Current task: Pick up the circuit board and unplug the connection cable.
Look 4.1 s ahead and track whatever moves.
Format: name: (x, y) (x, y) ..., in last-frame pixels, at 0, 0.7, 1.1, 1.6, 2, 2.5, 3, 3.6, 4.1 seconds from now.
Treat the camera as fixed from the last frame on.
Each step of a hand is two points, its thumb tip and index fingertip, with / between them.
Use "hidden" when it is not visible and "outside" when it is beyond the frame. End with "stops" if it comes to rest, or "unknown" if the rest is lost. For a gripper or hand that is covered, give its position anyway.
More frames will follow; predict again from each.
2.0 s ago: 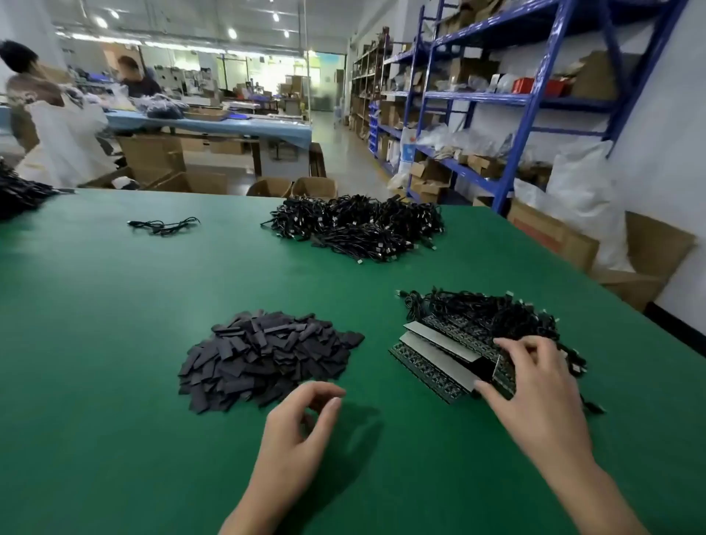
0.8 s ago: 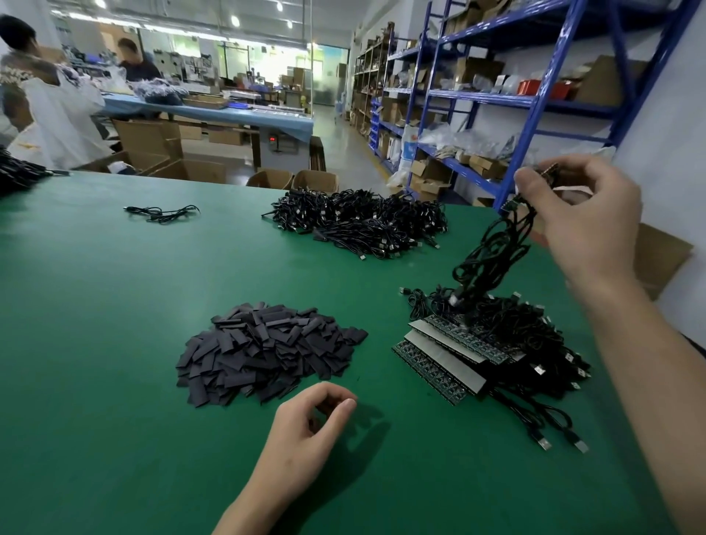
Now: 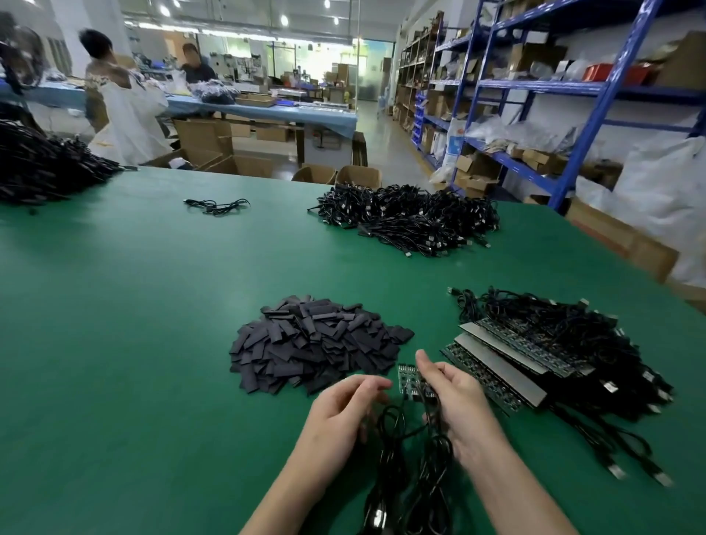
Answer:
circuit board panel with black cables: (415, 386) (393, 385) (385, 384) (471, 372) (397, 388) (398, 404) (395, 408) stops
left hand: (375, 375)/(395, 386) (381, 383)/(374, 390) (374, 371)/(386, 377) (361, 360)/(382, 372) (382, 372)/(388, 391) (386, 378)/(385, 404) (382, 383)/(381, 413) (375, 378)/(362, 412) (368, 370)/(399, 394)
right hand: (412, 350)/(412, 379) (395, 375)/(408, 368) (370, 401)/(372, 382) (477, 377)/(446, 380) (393, 389)/(395, 388) (383, 402)/(387, 413) (377, 407)/(381, 417) (374, 400)/(369, 408) (370, 398)/(359, 388)

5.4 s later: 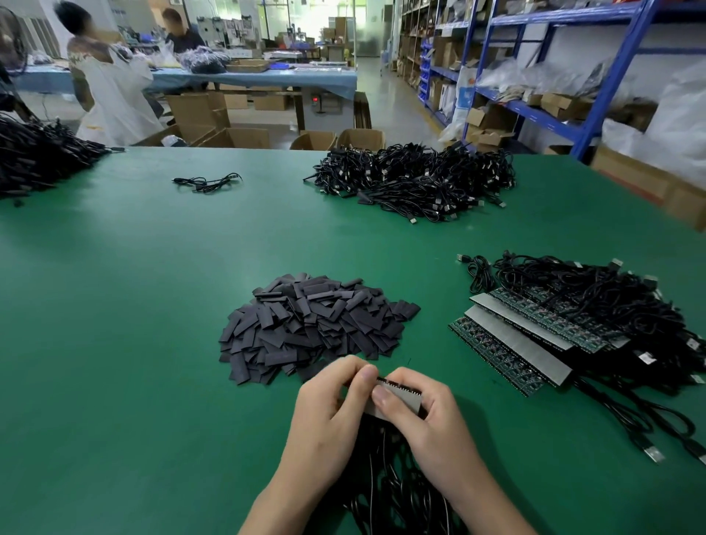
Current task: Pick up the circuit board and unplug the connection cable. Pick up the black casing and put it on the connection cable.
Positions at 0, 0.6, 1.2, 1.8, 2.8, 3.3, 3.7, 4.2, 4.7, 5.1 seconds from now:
circuit board panel with black cables: (396, 399) (399, 405) (393, 408) (406, 404) (413, 445) stops
black USB cable with small circuit board: hidden hidden hidden (371, 428) (486, 384) (389, 373) (389, 372) (396, 367) (395, 373) (400, 381)
flat black casing sleeve: hidden hidden hidden hidden (276, 360) (349, 358) (372, 376) (370, 366) (374, 372) (372, 379)
left hand: (370, 365)/(379, 391) (378, 370)/(361, 408) (375, 366)/(391, 402) (371, 359)/(368, 413) (282, 370)/(280, 347) (342, 370)/(350, 353) (381, 385)/(389, 360) (372, 379)/(380, 357) (371, 381)/(381, 361) (368, 385)/(380, 368)
right hand: (372, 389)/(366, 400) (379, 392)/(397, 414) (381, 386)/(389, 409) (392, 381)/(405, 407) (459, 342)/(455, 368) (397, 371)/(402, 392) (394, 376)/(389, 392) (404, 371)/(395, 385) (402, 376)/(400, 395) (393, 379)/(403, 404)

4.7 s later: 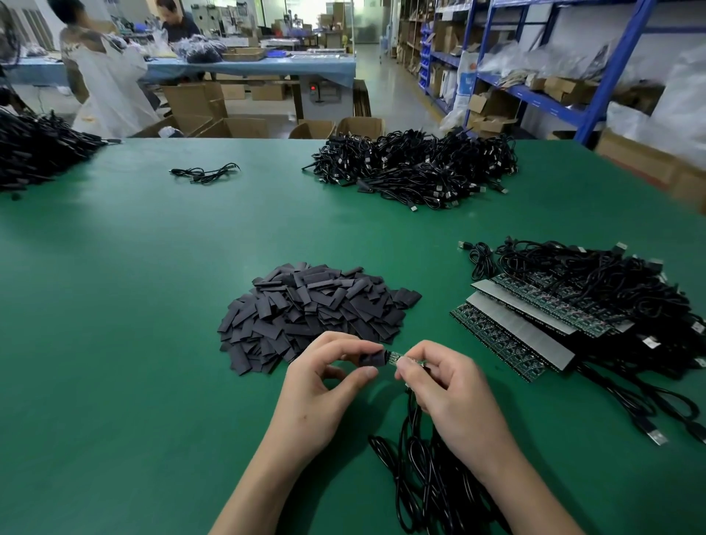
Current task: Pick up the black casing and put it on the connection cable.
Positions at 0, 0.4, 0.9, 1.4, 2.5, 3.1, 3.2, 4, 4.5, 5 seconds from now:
black USB cable with small circuit board: (396, 360) (401, 368) (399, 374) (396, 376) (389, 381) (395, 384) (394, 384) (394, 385) (398, 380) (397, 374)
flat black casing sleeve: (375, 359) (372, 366) (370, 373) (367, 373) (364, 376) (370, 382) (368, 383) (370, 383) (370, 378) (366, 372)
left hand: (372, 368)/(382, 348) (369, 372)/(381, 355) (375, 380)/(381, 360) (373, 380)/(378, 362) (371, 383)/(376, 367) (376, 387)/(381, 370) (375, 388)/(381, 373) (377, 387)/(382, 369) (378, 384)/(382, 366) (379, 379)/(382, 364)
right hand: (403, 362)/(402, 381) (394, 366)/(404, 390) (392, 372)/(395, 393) (392, 371)/(395, 393) (397, 369)/(385, 389) (403, 369)/(395, 397) (402, 369)/(393, 398) (397, 371)/(389, 395) (402, 363)/(397, 372) (411, 373)/(413, 393)

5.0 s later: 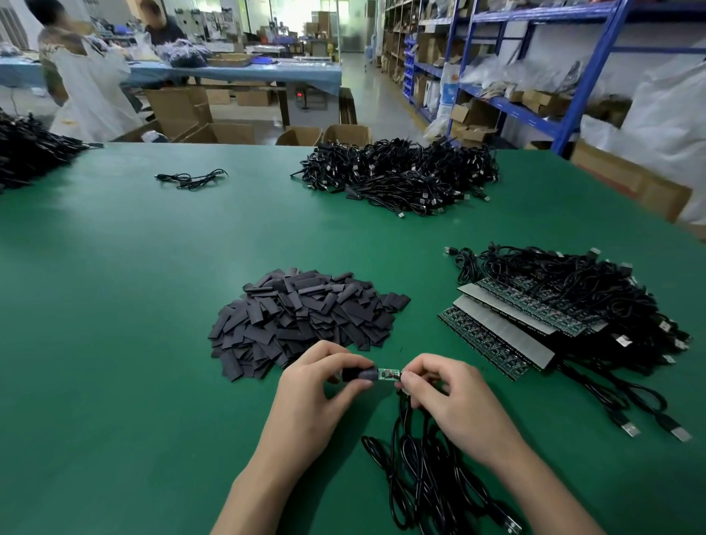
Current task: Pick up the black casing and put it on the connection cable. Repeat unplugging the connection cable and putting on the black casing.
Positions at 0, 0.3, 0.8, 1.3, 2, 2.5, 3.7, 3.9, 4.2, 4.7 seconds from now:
circuit board panel with black cables: (407, 421) (407, 421) (407, 421) (407, 421) (407, 421) (407, 421) (370, 367) (377, 377) (385, 385) (380, 392)
black USB cable with small circuit board: (389, 375) (396, 380) (402, 386) (406, 376) (389, 376) (407, 291) (375, 244) stops
flat black casing sleeve: (360, 374) (370, 380) (382, 385) (387, 362) (362, 349) (368, 253) (340, 232) stops
left hand: (371, 381)/(374, 367) (378, 389)/(382, 371) (391, 392)/(391, 371) (370, 368)/(374, 348) (346, 348)/(346, 335) (364, 356)/(369, 352) (354, 337)/(343, 378) (362, 347)/(353, 383) (370, 350)/(381, 386) (363, 350)/(379, 393)
right hand: (402, 375)/(404, 394) (400, 377)/(397, 392) (399, 382)/(397, 399) (403, 372)/(399, 388) (399, 395)/(403, 401) (414, 291)/(410, 303) (363, 373)/(375, 357) (364, 384)/(365, 379) (365, 380)/(373, 397) (363, 380)/(366, 398)

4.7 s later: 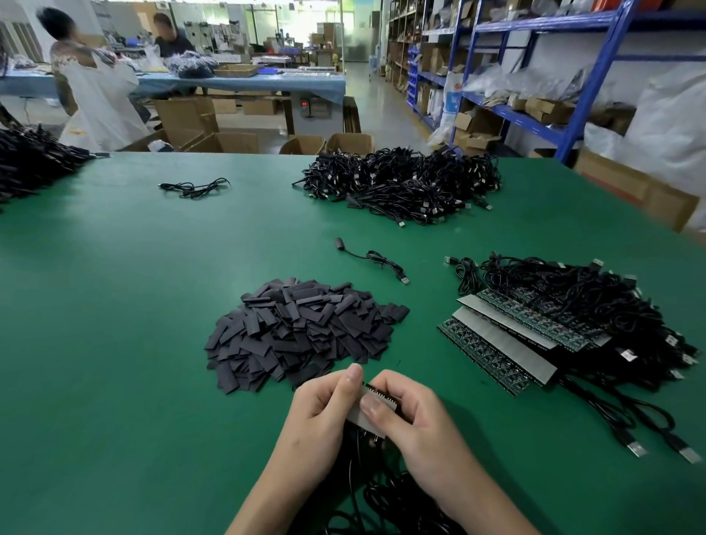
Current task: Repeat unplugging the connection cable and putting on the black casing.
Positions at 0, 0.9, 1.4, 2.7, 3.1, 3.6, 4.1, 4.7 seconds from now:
circuit board panel with black cables: (374, 410) (414, 396) (397, 410) hidden hidden (414, 406) (414, 406) hidden
black USB cable with small circuit board: hidden (321, 410) (308, 404) (360, 392) (381, 377) (447, 366) (444, 366) (397, 372)
flat black casing sleeve: hidden hidden hidden hidden hidden (301, 372) (315, 376) (315, 384)
left hand: (358, 366)/(374, 409) (295, 344)/(307, 396) (285, 336)/(308, 391) (348, 357)/(370, 394) (324, 343)/(348, 342) (307, 376)/(309, 356) (327, 380)/(325, 362) (329, 386)/(324, 371)
right hand: (357, 396)/(360, 416) (399, 386)/(419, 411) (394, 382)/(394, 401) (365, 400)/(364, 412) (367, 393)/(352, 407) (440, 348)/(430, 374) (434, 353)/(444, 385) (392, 372)/(377, 389)

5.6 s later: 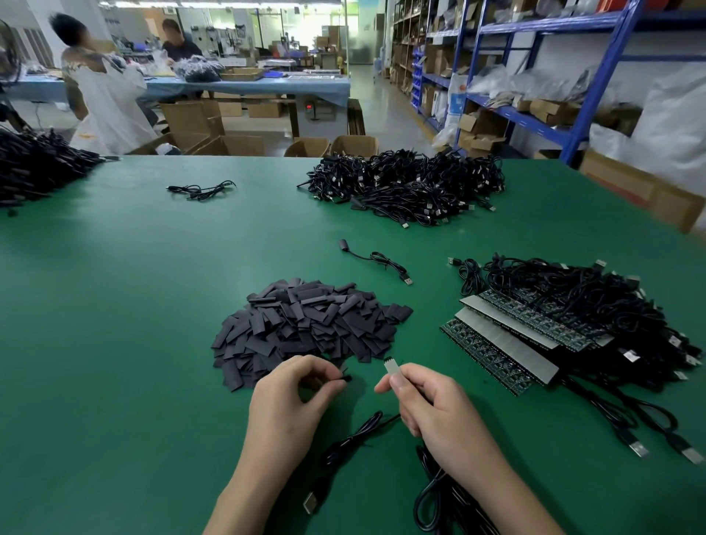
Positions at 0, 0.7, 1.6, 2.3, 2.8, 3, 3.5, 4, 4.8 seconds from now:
flat black casing sleeve: (340, 378) (365, 386) (368, 390) (370, 392) (369, 391) (371, 393) (370, 396) (370, 401) (360, 380)
left hand: (340, 385)/(337, 384) (380, 400)/(376, 376) (385, 403)/(378, 381) (388, 401)/(378, 378) (388, 408)/(380, 382) (383, 406)/(382, 385) (382, 406)/(382, 388) (380, 408)/(385, 394) (366, 388)/(368, 372)
right hand: (391, 373)/(379, 395) (387, 384)/(395, 404) (384, 391)/(380, 397) (383, 392)/(381, 393) (387, 395)/(385, 396) (389, 397)/(389, 397) (392, 402)/(392, 405) (389, 402)/(393, 409) (395, 383)/(408, 417)

